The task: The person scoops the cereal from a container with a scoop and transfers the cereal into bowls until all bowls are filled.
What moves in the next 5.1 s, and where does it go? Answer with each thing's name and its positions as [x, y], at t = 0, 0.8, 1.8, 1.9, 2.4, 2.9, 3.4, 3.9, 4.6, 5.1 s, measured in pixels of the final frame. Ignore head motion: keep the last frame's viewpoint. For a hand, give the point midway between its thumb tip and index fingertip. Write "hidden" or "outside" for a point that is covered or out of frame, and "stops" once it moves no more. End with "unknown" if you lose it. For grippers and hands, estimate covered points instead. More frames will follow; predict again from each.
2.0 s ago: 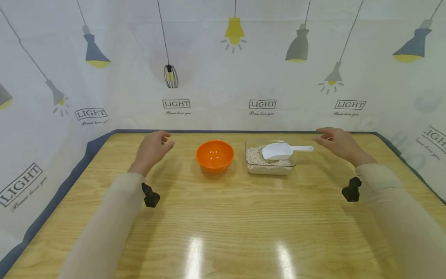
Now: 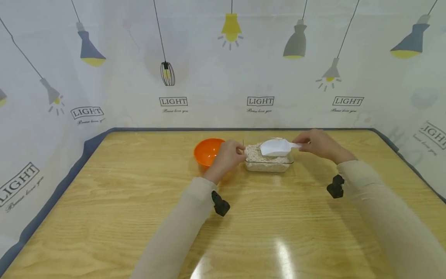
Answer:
white plastic scoop: [279, 147] [283, 143] [285, 146] [284, 148] [279, 150] [273, 149] [266, 150] [264, 150] [270, 147] [271, 143]
right hand: [293, 146] [298, 138] [298, 139] [297, 141] [292, 145] [287, 147] [279, 149] [278, 148] [287, 147] [287, 144]

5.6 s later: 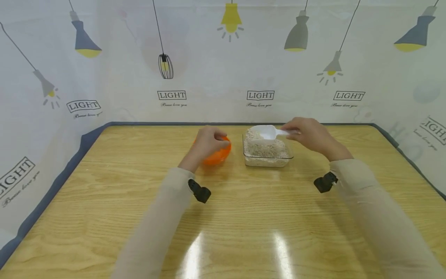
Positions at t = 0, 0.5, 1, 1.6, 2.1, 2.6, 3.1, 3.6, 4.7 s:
white plastic scoop: [265, 133] [252, 132] [238, 135] [226, 137] [219, 140] [219, 143] [220, 140] [221, 140] [229, 135]
left hand: [228, 139] [212, 138] [197, 140] [198, 146] stops
right hand: [281, 134] [269, 132] [256, 133] [243, 134] [236, 133] [232, 134] [233, 133] [236, 131] [246, 126]

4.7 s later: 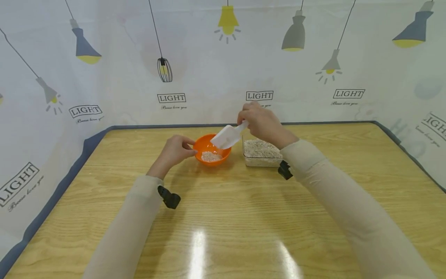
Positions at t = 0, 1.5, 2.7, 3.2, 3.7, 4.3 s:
white plastic scoop: [229, 136] [243, 128] [284, 136] [286, 137] [277, 143] [271, 143]
left hand: [198, 148] [206, 143] [245, 149] stops
right hand: [245, 126] [260, 124] [298, 129] [299, 130] [290, 137] [285, 139]

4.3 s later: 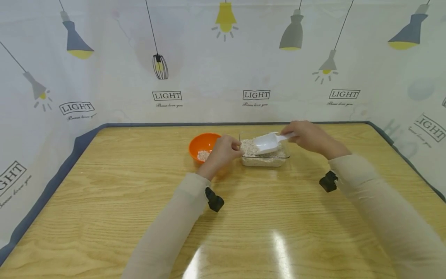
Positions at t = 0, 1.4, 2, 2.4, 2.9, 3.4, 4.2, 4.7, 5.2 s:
white plastic scoop: [268, 143] [260, 144] [265, 140] [267, 137] [255, 133] [241, 134] [228, 136] [221, 135] [222, 136]
left hand: [243, 149] [243, 148] [241, 146] [234, 143] [218, 140] [201, 140] [193, 146] stops
right hand: [282, 138] [276, 141] [282, 140] [283, 137] [272, 133] [258, 133] [244, 133] [238, 129] [236, 128]

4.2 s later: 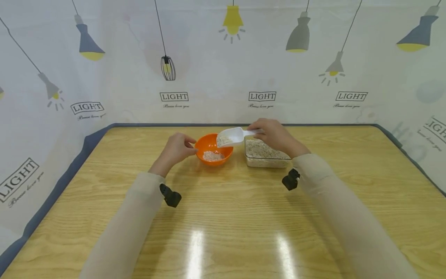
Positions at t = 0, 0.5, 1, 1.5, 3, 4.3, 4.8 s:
white plastic scoop: [233, 136] [227, 136] [227, 137] [229, 136] [236, 133] [279, 136] [287, 136]
left hand: [199, 147] [200, 147] [200, 147] [200, 147] [200, 147] [240, 145] [246, 149]
right hand: [250, 134] [243, 130] [242, 128] [244, 128] [252, 129] [294, 129] [301, 129]

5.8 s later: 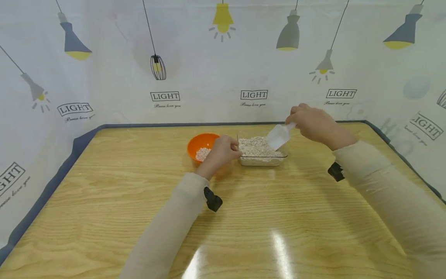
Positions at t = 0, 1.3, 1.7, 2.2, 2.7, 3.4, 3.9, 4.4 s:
white plastic scoop: [279, 136] [275, 142] [274, 142] [272, 144] [268, 146] [268, 145] [271, 144] [272, 140]
right hand: [290, 128] [289, 136] [290, 135] [288, 140] [283, 143] [286, 144] [290, 143] [290, 139]

